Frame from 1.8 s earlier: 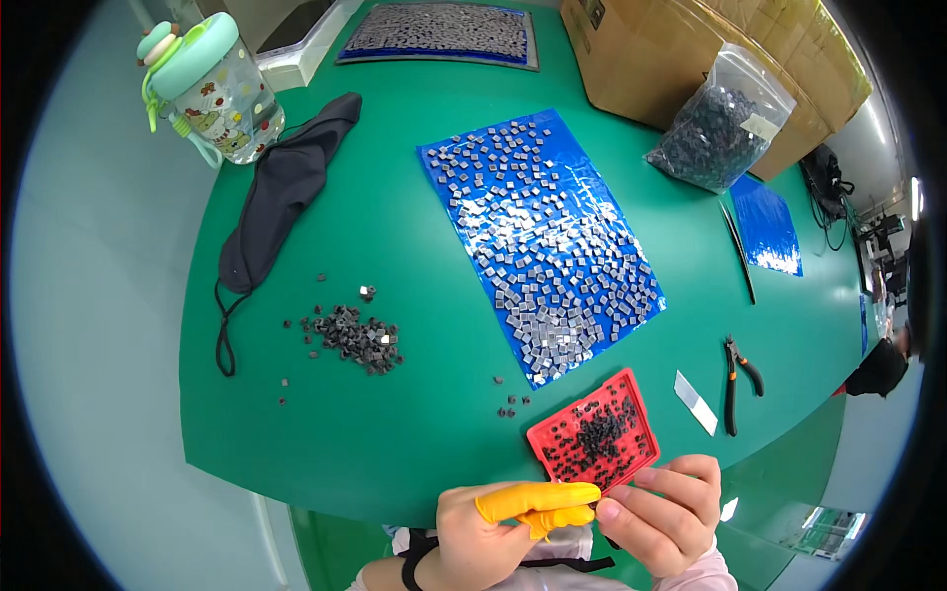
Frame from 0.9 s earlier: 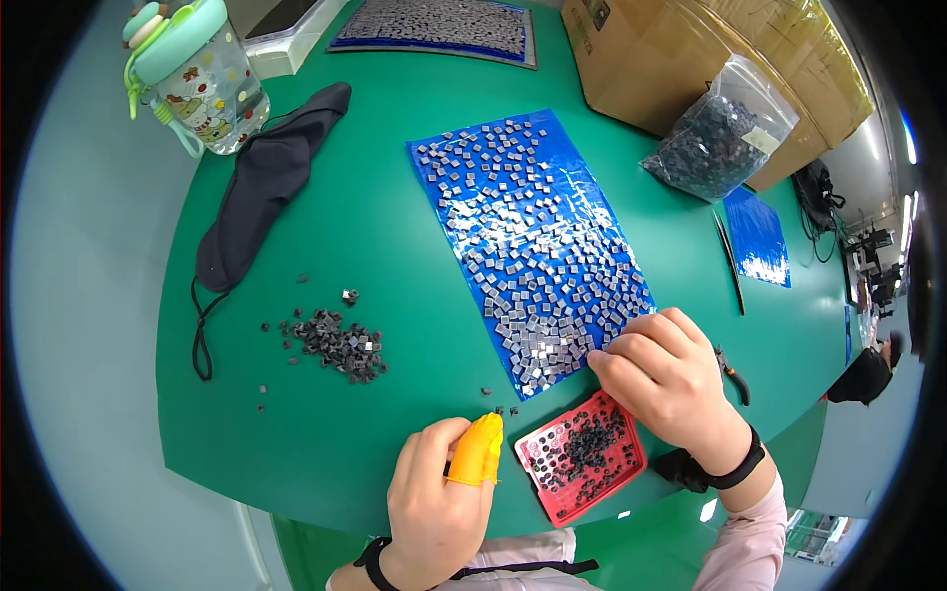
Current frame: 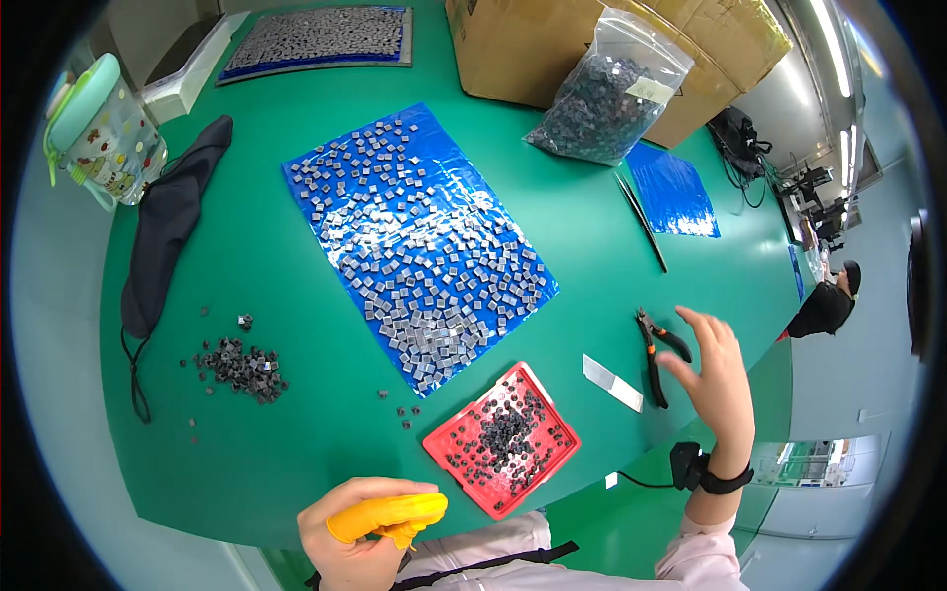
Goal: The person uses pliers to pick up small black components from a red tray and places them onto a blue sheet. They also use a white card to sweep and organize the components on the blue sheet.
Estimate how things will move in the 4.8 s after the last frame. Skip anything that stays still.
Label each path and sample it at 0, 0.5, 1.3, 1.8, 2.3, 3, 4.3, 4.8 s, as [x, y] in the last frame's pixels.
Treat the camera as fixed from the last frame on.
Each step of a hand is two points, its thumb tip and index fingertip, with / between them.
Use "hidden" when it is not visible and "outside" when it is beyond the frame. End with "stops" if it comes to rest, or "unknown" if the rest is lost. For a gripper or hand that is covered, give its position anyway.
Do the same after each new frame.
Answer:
orange and black pliers: [656, 346] [682, 346] [551, 504] [546, 505] [547, 507] stops
small black component: hidden [455, 522] [477, 514] [477, 513] [484, 519] [481, 527] [479, 542] [488, 538]
left hand: [429, 510]/[425, 494] [454, 522]/[424, 492] [469, 513]/[448, 486] [468, 514]/[443, 482] [455, 512]/[431, 485] [469, 535]/[453, 518] [465, 533]/[461, 525] [480, 540]/[470, 517]
right hand: [660, 358]/[681, 311] [675, 376]/[675, 338] [536, 515]/[557, 462] [532, 518]/[557, 464] [529, 519]/[552, 466] [523, 525]/[545, 483] [519, 543]/[544, 490] [522, 539]/[552, 481]

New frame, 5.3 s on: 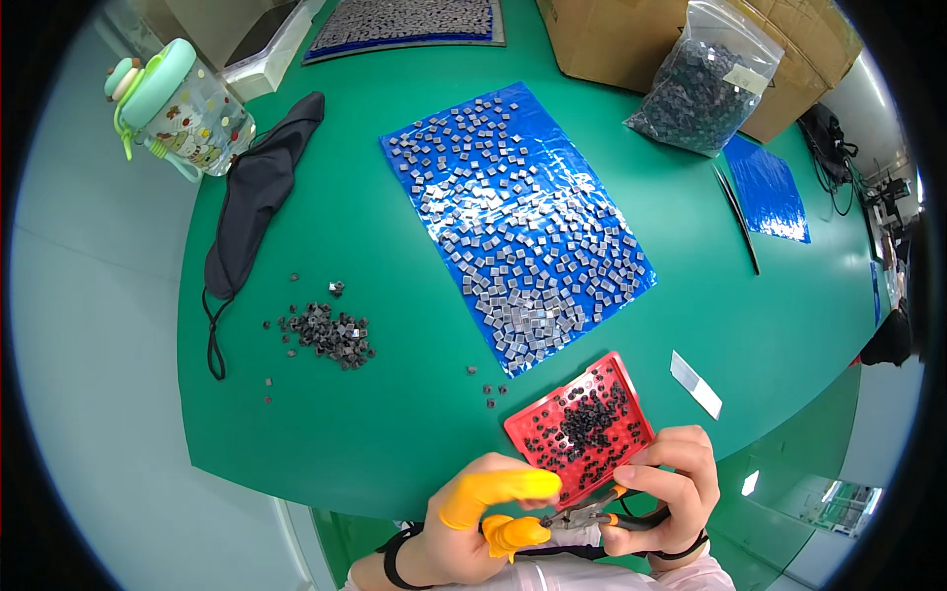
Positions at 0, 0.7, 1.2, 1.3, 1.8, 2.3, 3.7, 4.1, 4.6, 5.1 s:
orange and black pliers: [610, 510] [608, 510] [617, 512] [618, 512] [614, 508] [660, 508] [743, 358] stops
flat blade with white taped grip: [695, 384] [695, 384] [695, 384] [695, 384] [695, 384] [695, 384] [695, 384] [695, 380] [642, 489] [614, 510]
small black component: [546, 522] [542, 523] [554, 531] [555, 531] [558, 526] [536, 515] [535, 505] [534, 510] [536, 519] [548, 513]
left hand: [538, 518]/[534, 498] [520, 514]/[506, 502] [531, 529]/[546, 509] [531, 533]/[548, 512] [538, 524]/[532, 504] [539, 514]/[530, 498] [529, 506]/[529, 481] [524, 516]/[526, 488] [526, 525]/[533, 501] [543, 520]/[545, 494]
right hand: [578, 529]/[622, 477] [579, 529]/[619, 477] [595, 529]/[627, 478] [596, 528]/[629, 477] [593, 528]/[619, 471] [620, 525]/[657, 461] [712, 401]/[750, 355] [704, 404]/[709, 373] [657, 476]/[655, 476] [599, 516]/[601, 506]

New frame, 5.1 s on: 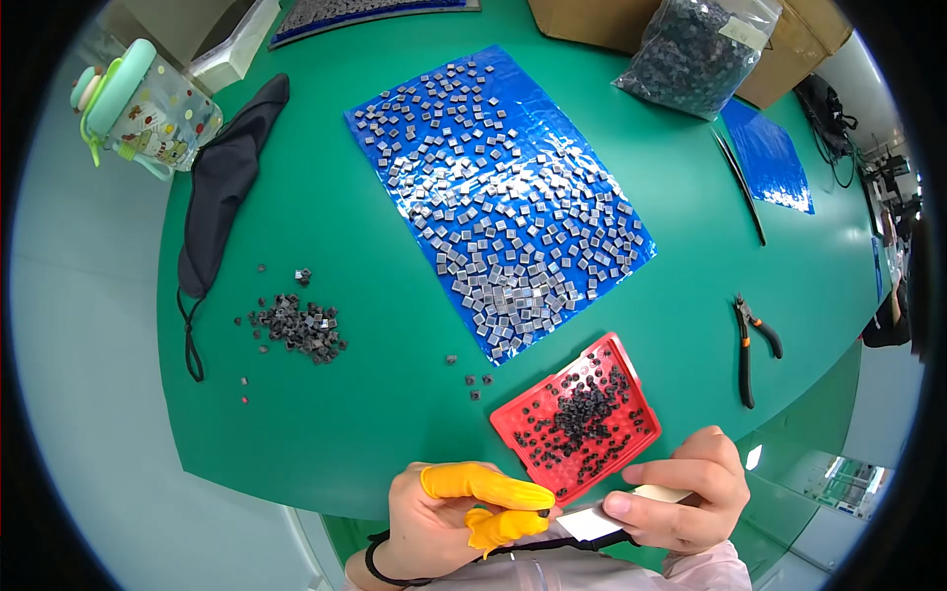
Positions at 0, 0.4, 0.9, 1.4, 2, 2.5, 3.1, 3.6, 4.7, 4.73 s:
small black component: [543, 513] [543, 513] [541, 512] [540, 515] [537, 514] [529, 524] [530, 530] [530, 536] stops
left hand: [537, 521]/[539, 492] [536, 522]/[534, 490] [534, 524]/[532, 490] [533, 524]/[537, 495] [529, 523]/[531, 492] [519, 524]/[520, 500] [525, 519]/[524, 500] [523, 516]/[523, 506] stops
right hand: [598, 515]/[600, 507] [596, 514]/[592, 507] [603, 502]/[590, 500] [599, 496]/[588, 504] [612, 500]/[616, 495] [630, 507]/[621, 485] [601, 516]/[590, 489] [599, 513]/[583, 497] stops

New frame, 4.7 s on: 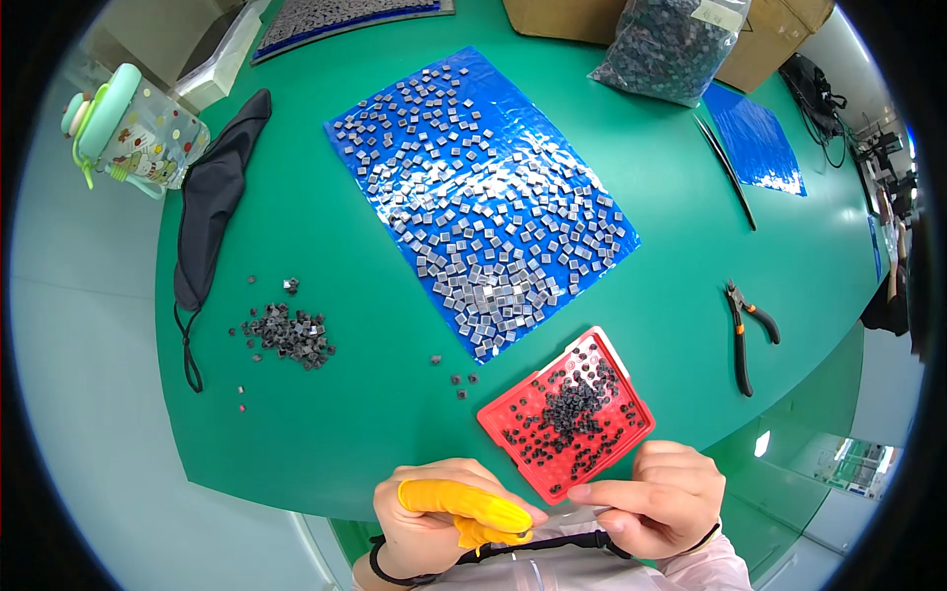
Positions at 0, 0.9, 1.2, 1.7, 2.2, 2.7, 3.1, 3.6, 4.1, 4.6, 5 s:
flat blade with white taped grip: [595, 511] [585, 512] [606, 502] [611, 487] [588, 513] [595, 507] [599, 503] [603, 500] [609, 494] [613, 505] [606, 527]
small black component: [521, 535] [520, 536] [516, 533] [510, 525] [503, 517] [514, 509] [520, 506] [530, 512] [524, 508] [538, 513] [573, 524]
left hand: [517, 511]/[521, 502] [513, 509]/[515, 504] [511, 517]/[511, 502] [514, 516]/[504, 499] [505, 493]/[493, 500] [494, 502]/[497, 478] [518, 511]/[504, 478] [517, 510]/[512, 487] [513, 506]/[511, 481] [526, 513]/[517, 458] [555, 523]/[553, 477]
right hand: [590, 509]/[574, 491] [585, 511]/[567, 498] [607, 495]/[592, 492] [607, 493]/[594, 475] [587, 528]/[572, 497] [575, 534]/[572, 495] [577, 527]/[579, 486] [575, 529]/[580, 487] [578, 513]/[589, 482] [607, 522]/[592, 464] [573, 524]/[575, 500]

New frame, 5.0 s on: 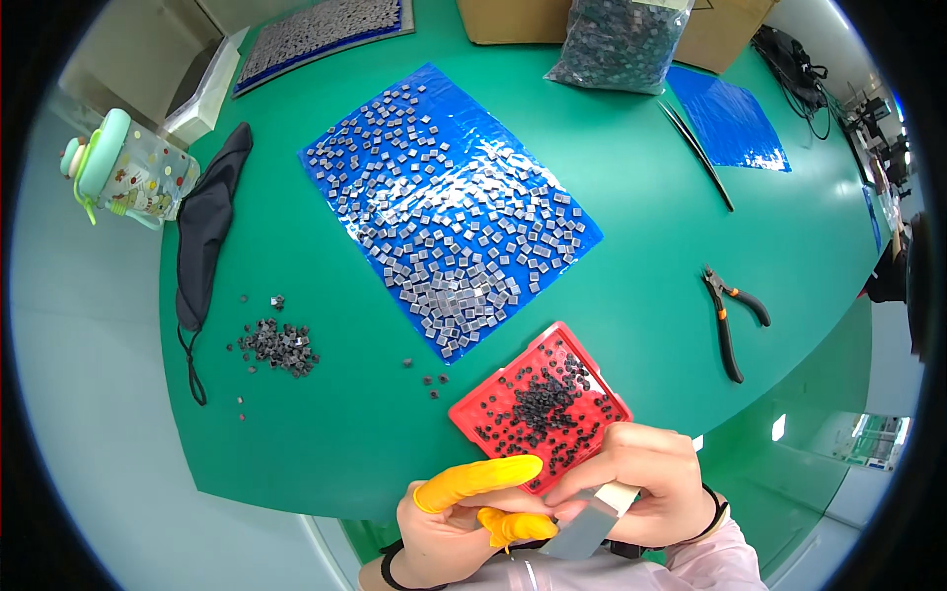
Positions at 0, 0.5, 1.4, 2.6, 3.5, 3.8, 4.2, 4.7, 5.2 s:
orange and black pliers: [729, 307] [729, 307] [729, 307] [729, 307] [729, 307] [723, 308] [727, 315] [704, 396] [599, 464]
flat blade with white taped grip: [592, 522] [604, 424] [663, 351] [660, 351] [665, 351] [666, 383] stops
small black component: [553, 519] [534, 513] hidden hidden hidden hidden hidden hidden hidden
left hand: [536, 518]/[530, 472] [516, 507]/[505, 468] [413, 280]/[421, 248] [419, 256]/[438, 232] [341, 316]/[375, 277] [348, 410]/[366, 368] [382, 413]/[385, 387] [418, 486]/[407, 469] [473, 478]/[466, 446]
right hand: [551, 518]/[548, 494] [602, 434]/[608, 388] [667, 381]/[679, 346] [661, 381]/[668, 355] [690, 383]/[704, 355] [710, 356]/[741, 296] [729, 340]/[740, 301] [703, 427]/[701, 374] [589, 489]/[602, 429]

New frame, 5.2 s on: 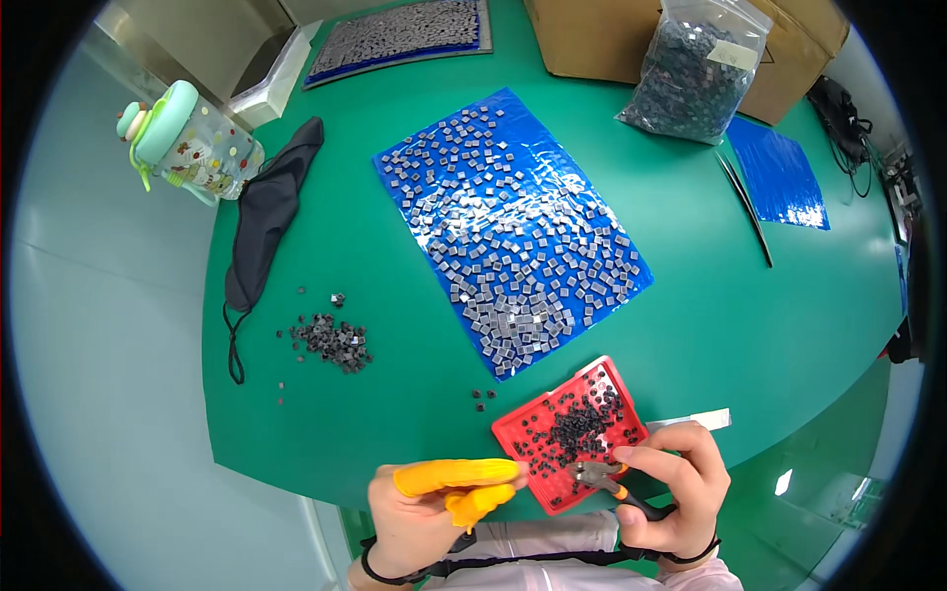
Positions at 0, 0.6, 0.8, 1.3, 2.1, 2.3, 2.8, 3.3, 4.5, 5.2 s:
orange and black pliers: [620, 488] [589, 491] [592, 490] [594, 489] [596, 501] [595, 506] [611, 502] [605, 507] [729, 348] [729, 348]
small black component: hidden [532, 487] [536, 487] [537, 486] [543, 502] [544, 509] [548, 511] [551, 513] hidden hidden
left hand: [501, 488]/[500, 458] [521, 493]/[496, 439] [519, 492]/[479, 425] [528, 490]/[500, 443] [545, 504]/[540, 478] [547, 514]/[546, 497] [538, 494]/[536, 462] [548, 516]/[542, 483] [562, 507]/[569, 494] [528, 491]/[547, 484]
right hand: [605, 511]/[625, 457] [585, 517]/[600, 460] [587, 515]/[605, 460] [587, 512]/[608, 461] [587, 517]/[611, 472] [586, 522]/[607, 479] [599, 519]/[624, 472] [591, 529]/[620, 477] [605, 502]/[617, 483] [571, 499]/[557, 497]

